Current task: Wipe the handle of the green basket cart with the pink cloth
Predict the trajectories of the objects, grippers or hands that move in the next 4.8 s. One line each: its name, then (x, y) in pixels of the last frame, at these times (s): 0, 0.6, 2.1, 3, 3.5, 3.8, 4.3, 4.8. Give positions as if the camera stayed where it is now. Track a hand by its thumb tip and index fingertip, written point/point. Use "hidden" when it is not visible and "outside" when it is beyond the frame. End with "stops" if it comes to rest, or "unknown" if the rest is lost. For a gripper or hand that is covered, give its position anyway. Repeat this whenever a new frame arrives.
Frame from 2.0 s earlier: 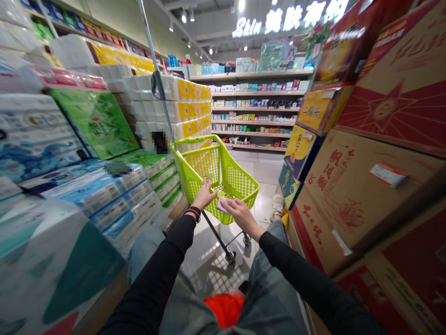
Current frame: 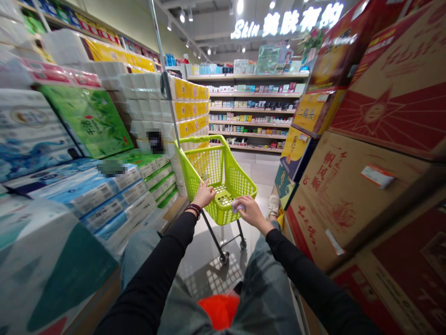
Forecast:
small pink cloth: (238, 207) (216, 209) (205, 202) (220, 199) (224, 199) (214, 202) (221, 202) (221, 203)
left hand: (214, 191)/(216, 193) (209, 201)/(203, 183) (197, 193)/(192, 185) unknown
right hand: (240, 208)/(235, 209) (215, 209)/(212, 209) (203, 203)/(201, 206) (218, 201)/(215, 201) (223, 201)/(219, 200) (214, 204)/(210, 202) (219, 203)/(218, 205) (221, 203)/(218, 205)

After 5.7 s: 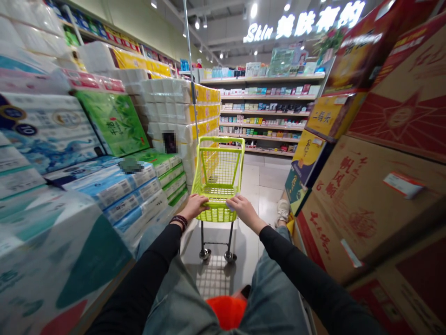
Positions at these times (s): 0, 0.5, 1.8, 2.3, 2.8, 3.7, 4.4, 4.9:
small pink cloth: (229, 205) (224, 204) (222, 200) (228, 196) (228, 197) (225, 196) (219, 200) (221, 195)
right hand: (229, 206)/(225, 204) (224, 204)/(220, 204) (220, 203)/(218, 204) (226, 197)/(224, 200) (225, 199)/(223, 202) (225, 199)/(221, 200) (220, 205)/(215, 204) (221, 196)/(221, 198)

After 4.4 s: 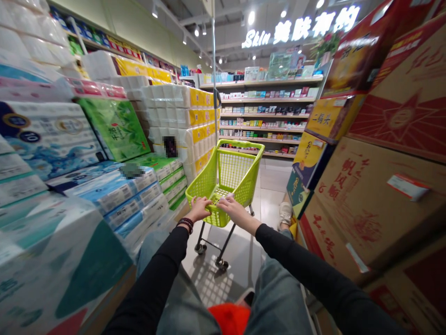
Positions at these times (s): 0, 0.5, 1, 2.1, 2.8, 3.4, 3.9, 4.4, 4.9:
small pink cloth: (220, 204) (222, 199) (220, 198) (207, 204) (219, 198) (215, 200) (212, 204) (223, 197) (223, 195)
left hand: (210, 214)/(212, 209) (204, 212)/(207, 207) (199, 211)/(201, 207) (211, 215)/(206, 212) stops
right hand: (222, 209)/(216, 207) (222, 200)/(222, 201) (222, 199)/(219, 199) (210, 206)/(209, 205) (222, 196)/(217, 196) (218, 205)/(212, 197) (213, 205)/(210, 205) (220, 198)/(220, 200) (222, 197)/(221, 201)

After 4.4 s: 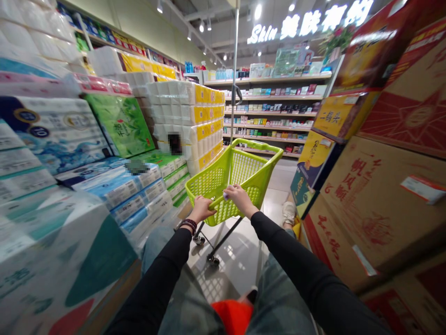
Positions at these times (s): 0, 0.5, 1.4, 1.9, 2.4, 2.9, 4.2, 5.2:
small pink cloth: (226, 195) (227, 193) (222, 196) (214, 201) (217, 198) (218, 196) (218, 195) (227, 192)
left hand: (215, 211)/(211, 210) (214, 212)/(211, 209) (213, 212)/(209, 210) (210, 212)/(207, 211) (208, 212)/(205, 210) (206, 208)/(210, 201) stops
right hand: (224, 196)/(223, 197) (226, 195)/(225, 198) (223, 197)/(221, 201) (215, 202)/(214, 204) (217, 198)/(217, 201) (219, 196)/(217, 198) (217, 197)/(218, 201) (227, 191)/(224, 192)

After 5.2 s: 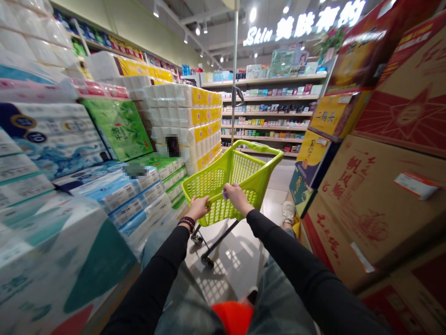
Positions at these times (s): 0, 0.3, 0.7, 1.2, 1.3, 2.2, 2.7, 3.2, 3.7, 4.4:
small pink cloth: (226, 194) (224, 194) (219, 196) (219, 197) (229, 193) (214, 199) (216, 198) (233, 191) (234, 189) (240, 187)
left hand: (208, 209)/(211, 203) (207, 210)/(209, 204) (207, 210)/(209, 203) (207, 211)/(210, 203) (205, 211)/(209, 204) (203, 211)/(206, 205) (204, 210)/(207, 204) (201, 210)/(205, 203) (211, 209)/(213, 194) (211, 210)/(213, 195)
right hand: (226, 193)/(223, 194) (224, 195)/(225, 199) (217, 200)/(218, 204) (222, 197)/(219, 201) (231, 192)/(226, 193) (214, 200)/(211, 202) (216, 199)/(217, 203) (234, 192)/(233, 195) (236, 191)/(234, 193) (240, 189)/(238, 192)

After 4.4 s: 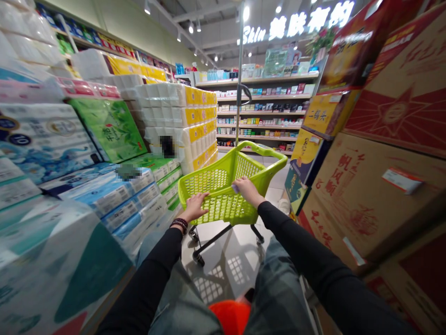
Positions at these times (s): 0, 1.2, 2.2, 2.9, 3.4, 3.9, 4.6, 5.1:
small pink cloth: (236, 186) (228, 191) (247, 181) (247, 182) (232, 189) (245, 183) (237, 185) (232, 186)
left hand: (207, 210)/(209, 195) (208, 210)/(209, 194) (205, 208)/(206, 195) (203, 207)/(204, 194) (204, 207)/(205, 194) (202, 203)/(204, 190) (211, 201)/(216, 185) (212, 201)/(216, 186)
right hand: (235, 188)/(234, 191) (230, 190)/(228, 192) (245, 182)/(243, 184) (247, 184)/(244, 186) (236, 189)/(232, 190) (246, 182)/(241, 183) (238, 185)/(237, 186) (233, 186)/(231, 187)

